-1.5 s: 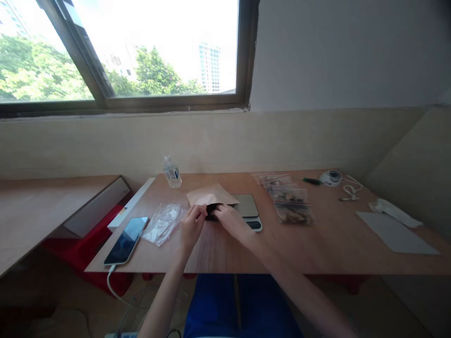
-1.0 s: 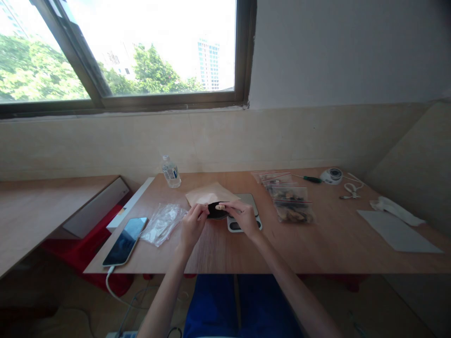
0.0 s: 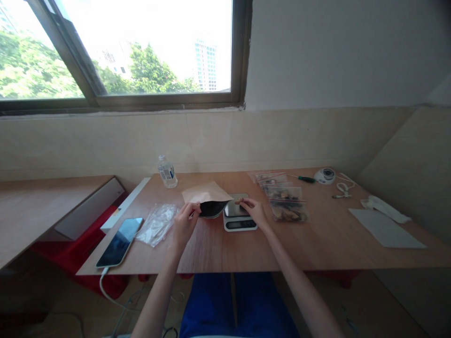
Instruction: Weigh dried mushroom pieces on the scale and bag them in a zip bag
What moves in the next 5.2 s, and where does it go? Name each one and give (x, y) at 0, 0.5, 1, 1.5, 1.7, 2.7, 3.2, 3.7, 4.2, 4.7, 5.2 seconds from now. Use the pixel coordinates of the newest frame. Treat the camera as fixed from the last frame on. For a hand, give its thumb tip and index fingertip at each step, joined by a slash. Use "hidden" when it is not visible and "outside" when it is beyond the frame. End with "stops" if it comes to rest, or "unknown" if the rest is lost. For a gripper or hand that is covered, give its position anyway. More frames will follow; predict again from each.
right hand: (241, 203)/(239, 201) (237, 204)/(233, 204) (209, 216)/(201, 212) (207, 213)/(198, 212) (211, 215)/(200, 215) (243, 196)/(240, 192) (240, 191)/(238, 191) (214, 213)/(203, 214) unknown

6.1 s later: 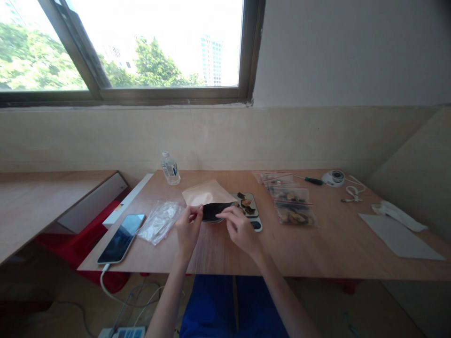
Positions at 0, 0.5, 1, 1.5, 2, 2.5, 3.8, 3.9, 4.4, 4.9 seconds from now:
dried mushroom slice: hidden hidden hidden hidden (209, 213) (221, 204) (237, 196) (241, 195) (244, 197) hidden
dark dried mushroom piece: hidden hidden hidden hidden hidden hidden (221, 207) (221, 207) (221, 207) (217, 216)
left hand: (202, 211)/(200, 214) (201, 217)/(200, 222) (199, 215)/(197, 219) (196, 210)/(195, 214) (196, 208)/(194, 212) (196, 201)/(194, 205) (187, 200)/(183, 204) stops

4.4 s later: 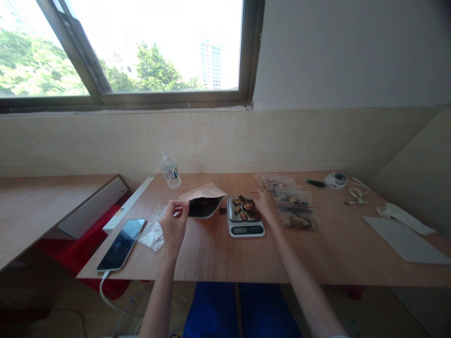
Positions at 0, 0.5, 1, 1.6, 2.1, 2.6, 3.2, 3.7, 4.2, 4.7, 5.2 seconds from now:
dark dried mushroom piece: (223, 210) (219, 220) (215, 231) (233, 205) hidden hidden hidden hidden hidden hidden hidden
left hand: (189, 204)/(185, 208) (189, 204)/(186, 208) (189, 204)/(185, 208) (191, 204)/(188, 208) (197, 217)/(197, 221) (196, 218)/(194, 223) (189, 214)/(186, 218) (190, 213)/(187, 218) (191, 213)/(189, 217) (193, 221)/(191, 225) (192, 218)/(189, 223)
right hand: (252, 195)/(250, 193) (219, 214)/(216, 211) (214, 224)/(214, 224) (232, 208)/(228, 207) unknown

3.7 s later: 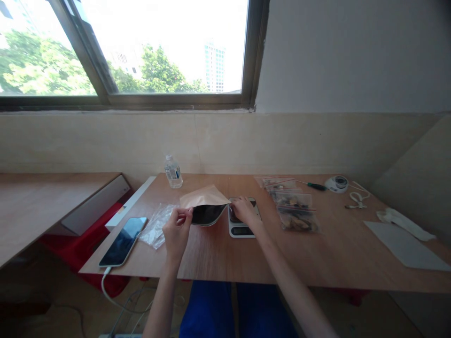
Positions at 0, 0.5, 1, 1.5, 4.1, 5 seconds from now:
left hand: (191, 212)/(188, 217) (193, 212)/(190, 216) (194, 220)/(192, 224) (193, 218)/(190, 222) (193, 223)/(190, 227) (195, 219)/(192, 223)
right hand: (235, 206)/(230, 207) (215, 221)/(200, 227) unknown

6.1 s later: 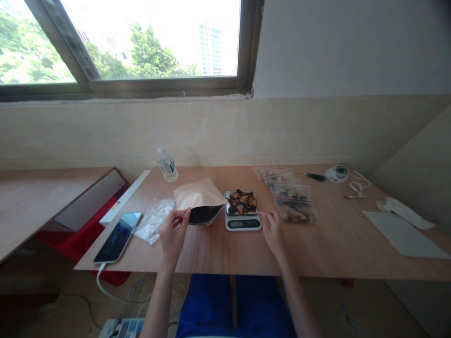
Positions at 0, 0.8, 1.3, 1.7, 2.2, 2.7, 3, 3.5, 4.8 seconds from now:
brown kraft paper pouch: (199, 198) (195, 187) (199, 186) stops
clear zip bag: hidden hidden (160, 218) (190, 213) (209, 212) (199, 220) (204, 215) (216, 221) (215, 222)
left hand: (189, 214)/(186, 217) (183, 208)/(184, 206) (166, 219)/(167, 221) (190, 219)/(188, 218) (212, 229)/(209, 223) (191, 217)/(192, 209) (202, 207)/(202, 202) (213, 210)/(213, 203) (211, 210)/(218, 210)
right hand: (263, 215)/(256, 213) (268, 224)/(261, 225) (269, 224)/(262, 226) (245, 230)/(237, 230) (225, 225)/(220, 230) (252, 209)/(251, 198) (252, 210)/(249, 198) (252, 205)/(249, 202) (232, 207)/(237, 202)

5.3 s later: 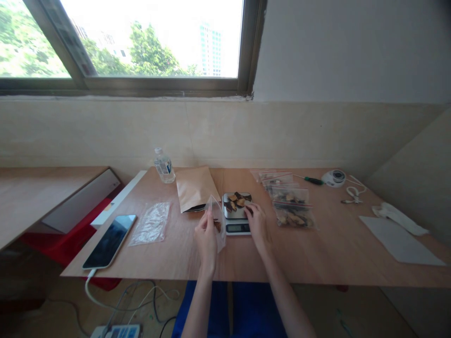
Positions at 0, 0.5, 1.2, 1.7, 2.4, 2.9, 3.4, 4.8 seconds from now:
handful of dried mushroom pieces: (247, 209) (227, 204) (217, 222) (219, 224) (217, 227) (211, 227) (213, 230) (212, 223)
left hand: (214, 212)/(220, 219) (215, 210)/(222, 215) (212, 210)/(212, 207) (214, 212)/(216, 207) (213, 213)/(214, 209) (206, 213)/(207, 208) (209, 215)/(211, 209) (206, 214)/(205, 208)
right hand: (247, 207)/(244, 206) (219, 205)/(218, 200) (257, 224)/(257, 220) (263, 223)/(261, 223) (241, 200)/(239, 197) (233, 242)/(227, 238) (236, 223)/(234, 223) (227, 200)/(224, 197)

